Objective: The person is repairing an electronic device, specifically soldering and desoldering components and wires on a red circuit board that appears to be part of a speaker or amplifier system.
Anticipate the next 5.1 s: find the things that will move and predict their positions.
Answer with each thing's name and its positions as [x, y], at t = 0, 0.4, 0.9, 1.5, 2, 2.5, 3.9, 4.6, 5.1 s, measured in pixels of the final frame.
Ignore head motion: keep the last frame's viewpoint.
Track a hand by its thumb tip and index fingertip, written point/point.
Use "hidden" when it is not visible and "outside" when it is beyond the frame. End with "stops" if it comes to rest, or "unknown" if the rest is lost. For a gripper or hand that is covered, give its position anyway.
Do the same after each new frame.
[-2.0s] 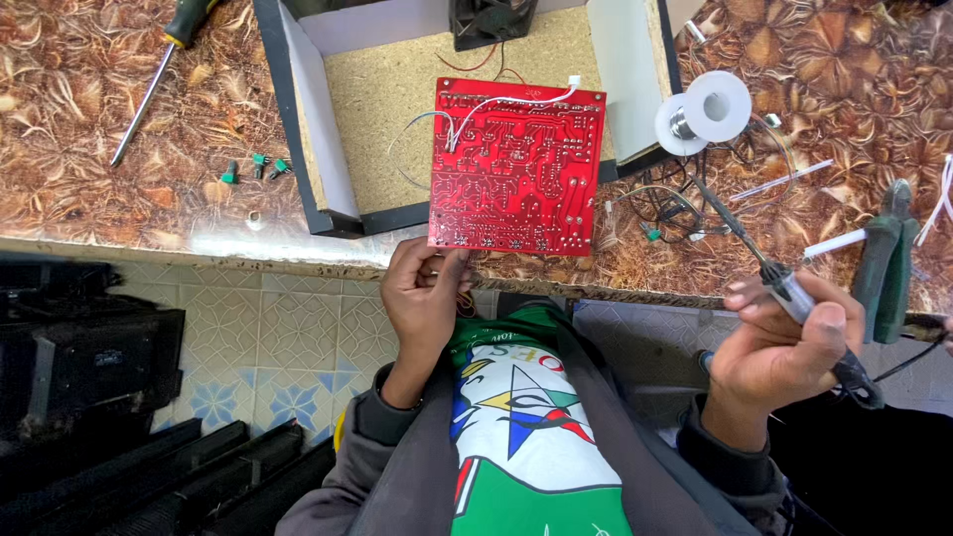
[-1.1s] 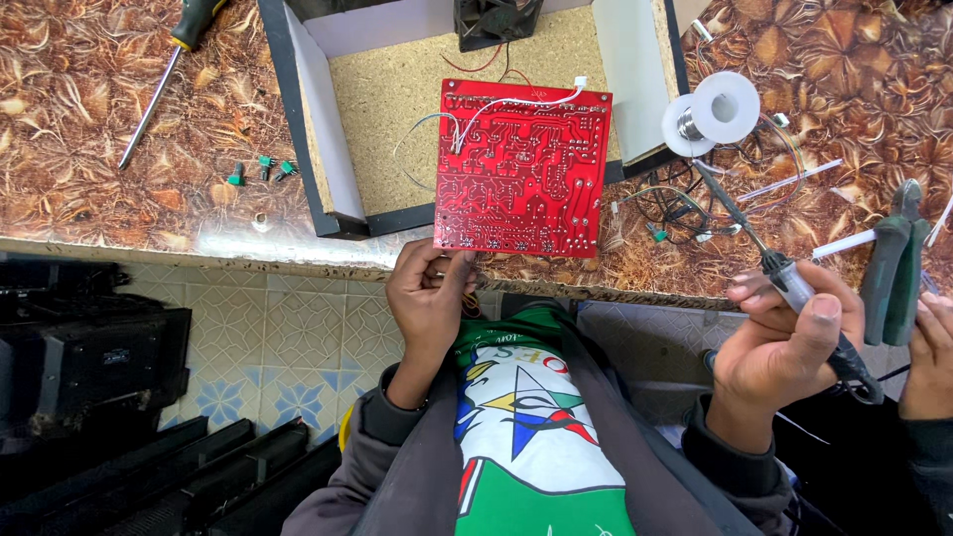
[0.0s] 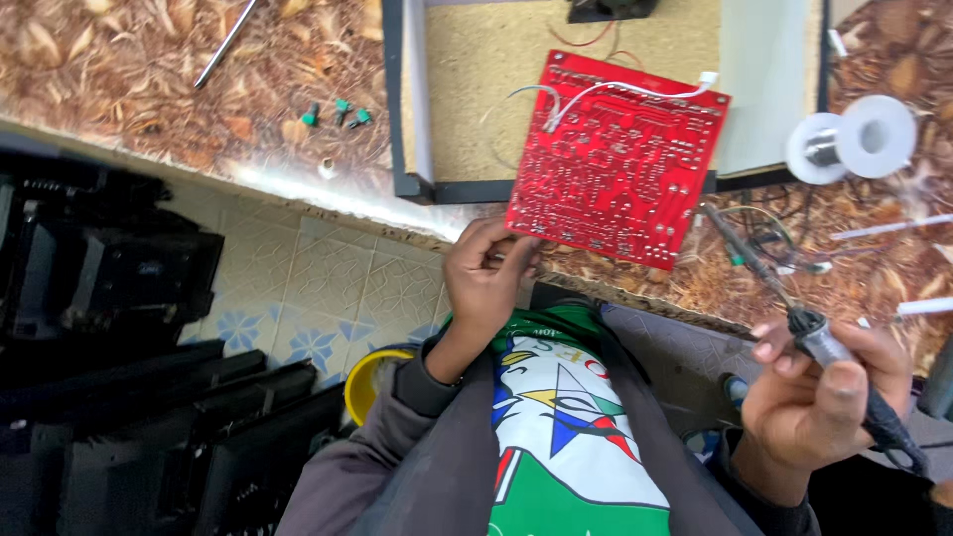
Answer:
soldering iron: [816, 338] [694, 296] [692, 285] [682, 288] [679, 289] [664, 312] [623, 315] stops
right hand: [842, 370]/[841, 335] [730, 311]/[721, 283] [726, 297]/[722, 274] [712, 296]/[706, 274] [710, 299]/[710, 278] [676, 344]/[684, 319] [628, 342]/[625, 329] stops

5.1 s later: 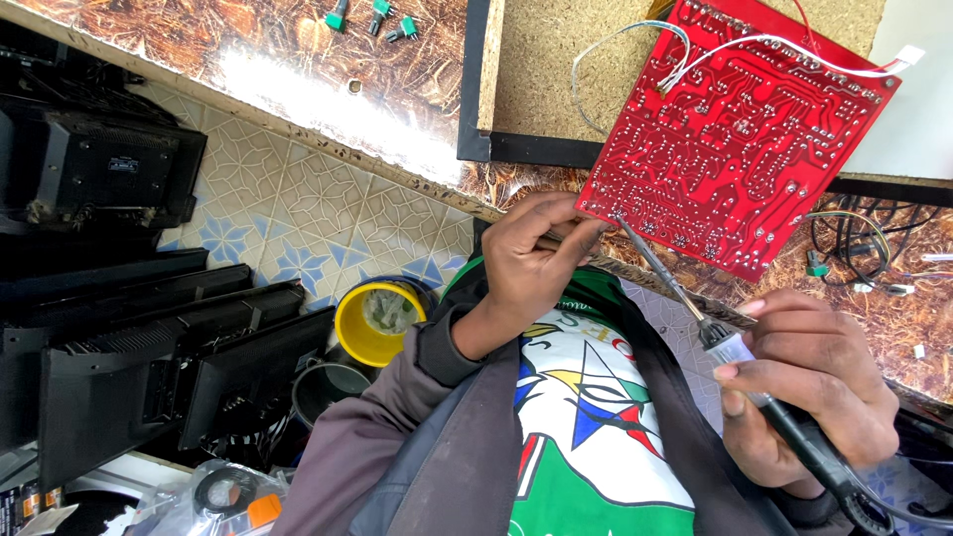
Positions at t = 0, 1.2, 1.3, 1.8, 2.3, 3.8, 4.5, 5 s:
soldering iron: [728, 350] [722, 352] [722, 353] [733, 358] outside outside [780, 322] [777, 317]
right hand: [730, 387]/[725, 367] [724, 385]/[717, 369] [718, 385]/[714, 370] [727, 385]/[729, 379] outside outside [819, 353]/[809, 323] [815, 344]/[809, 311]

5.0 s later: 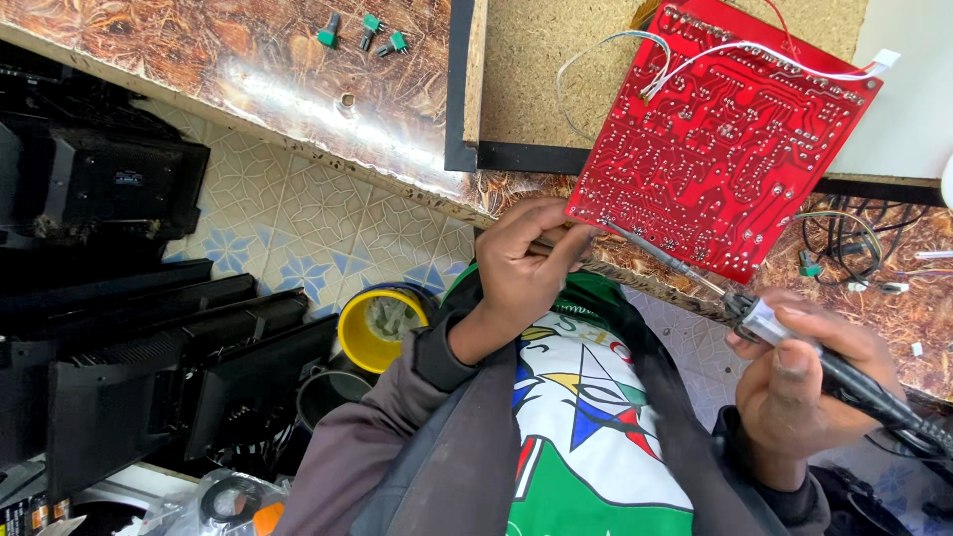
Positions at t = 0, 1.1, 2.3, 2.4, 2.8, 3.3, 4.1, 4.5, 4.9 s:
soldering iron: [761, 320] [789, 327] [794, 332] [793, 335] [732, 286] [814, 282] outside outside outside
red circuit board: [722, 138] [722, 136] [717, 137] [718, 138] [717, 135] [754, 141] [795, 30] [803, 1] outside
yellow and red wire bundle: hidden hidden hidden hidden hidden [611, 265] [592, 203] [608, 209] [640, 206]
left hand: [590, 229]/[584, 211] [591, 228]/[584, 210] [591, 230]/[579, 212] [592, 231]/[582, 209] [593, 231]/[579, 214] [613, 302]/[609, 290] [541, 330]/[543, 312] [509, 331]/[518, 313] [528, 312]/[544, 297]
right hand: [796, 346]/[793, 314] [826, 361]/[822, 329] [826, 372]/[830, 339] [827, 375]/[826, 342] [673, 290]/[653, 299] [744, 293]/[745, 289] outside outside outside

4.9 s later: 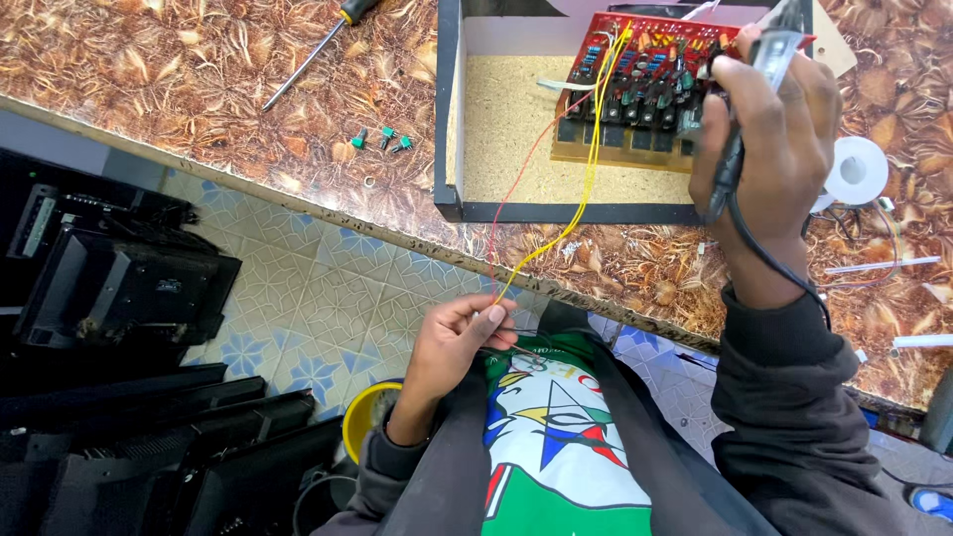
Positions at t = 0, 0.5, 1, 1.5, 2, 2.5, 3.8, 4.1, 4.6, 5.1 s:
soldering iron: [773, 57] [735, 371] [699, 331] [705, 370] [758, 406] [779, 351] [727, 371] [842, 381] outside outside
red circuit board: [655, 74] [681, 70] stops
yellow and red wire bundle: [573, 223] [655, 244] [677, 246] [661, 256] [691, 247] [725, 239] [665, 255] [662, 269] [668, 257] [637, 238]
left hand: [499, 311]/[514, 306] [521, 316]/[549, 296] [532, 306]/[570, 288] [532, 325]/[566, 301] [567, 311]/[592, 289] [635, 369]/[624, 298] [571, 324]/[562, 315] [572, 338]/[571, 337] [558, 340]/[578, 325] [531, 297]/[544, 295]
right hand: [716, 93]/[721, 68] [633, 371]/[672, 376] [599, 328]/[638, 340] [616, 355]/[634, 374] [669, 386]/[696, 404] [704, 375]/[730, 381] [662, 390]/[673, 390] [732, 384]/[780, 400] [832, 374]/[888, 400] outside

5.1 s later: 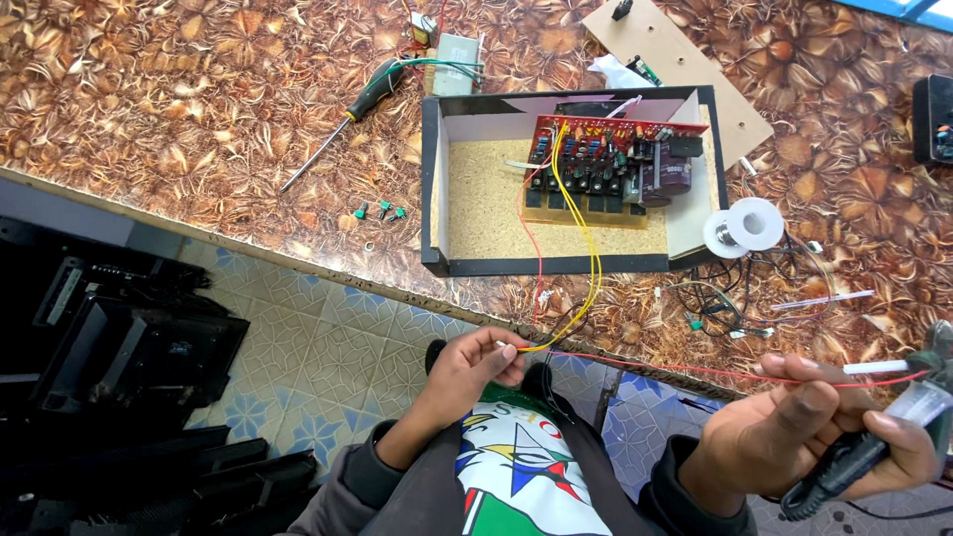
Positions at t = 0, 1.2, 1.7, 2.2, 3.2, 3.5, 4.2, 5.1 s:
soldering iron: [916, 406] [759, 334] [759, 186] [697, 131] [702, 144] [702, 144] [702, 146] [714, 164]
yellow and red wire bundle: [591, 298] [581, 284] [575, 209] [567, 280] [575, 283] [576, 282] [577, 283] [585, 277]
left hand: [512, 349]/[524, 348] [631, 364]/[636, 352] [587, 248]/[575, 252] [573, 194]/[566, 201] [575, 157]/[565, 166] [574, 156]/[565, 164] [575, 153]/[566, 162] [569, 164]/[565, 175]
right hand: [839, 389]/[868, 422] [662, 364]/[716, 376] [677, 208]/[688, 222] [632, 167]/[645, 156] [635, 182]/[649, 173] [637, 183]/[649, 175] [636, 183]/[649, 174] [650, 187]/[658, 186]

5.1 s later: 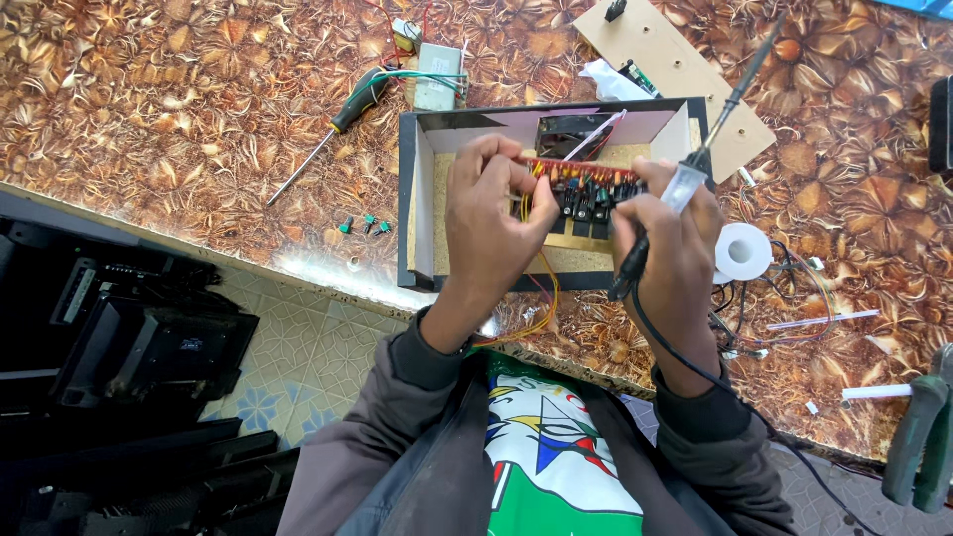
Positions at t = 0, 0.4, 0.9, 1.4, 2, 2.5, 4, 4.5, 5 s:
soldering iron: [683, 185] [671, 298] [622, 311] [685, 362] [791, 414] [791, 407] [804, 431] [626, 340] [622, 338]
red circuit board: [587, 194] [573, 246] [570, 236] [573, 235] [573, 236] [573, 236] [577, 234] [572, 226] [568, 227]
yellow and red wire bundle: [552, 301] [538, 314] [524, 326] [513, 336] [518, 337] [519, 339] [517, 339] [504, 338] [501, 341]
left hand: [534, 184]/[530, 195] [525, 292]/[507, 292] [516, 299]/[508, 300] [512, 291]/[496, 311] [518, 292]/[505, 307] [517, 291]/[507, 302] [514, 290]/[501, 312] stops
right hand: [619, 207]/[625, 208] [607, 308]/[613, 307] [588, 324]/[579, 317] [652, 379]/[659, 367] [837, 440]/[801, 407] [841, 432]/[800, 401] [840, 453]/[824, 436] [638, 348]/[646, 335] [635, 346]/[640, 334]

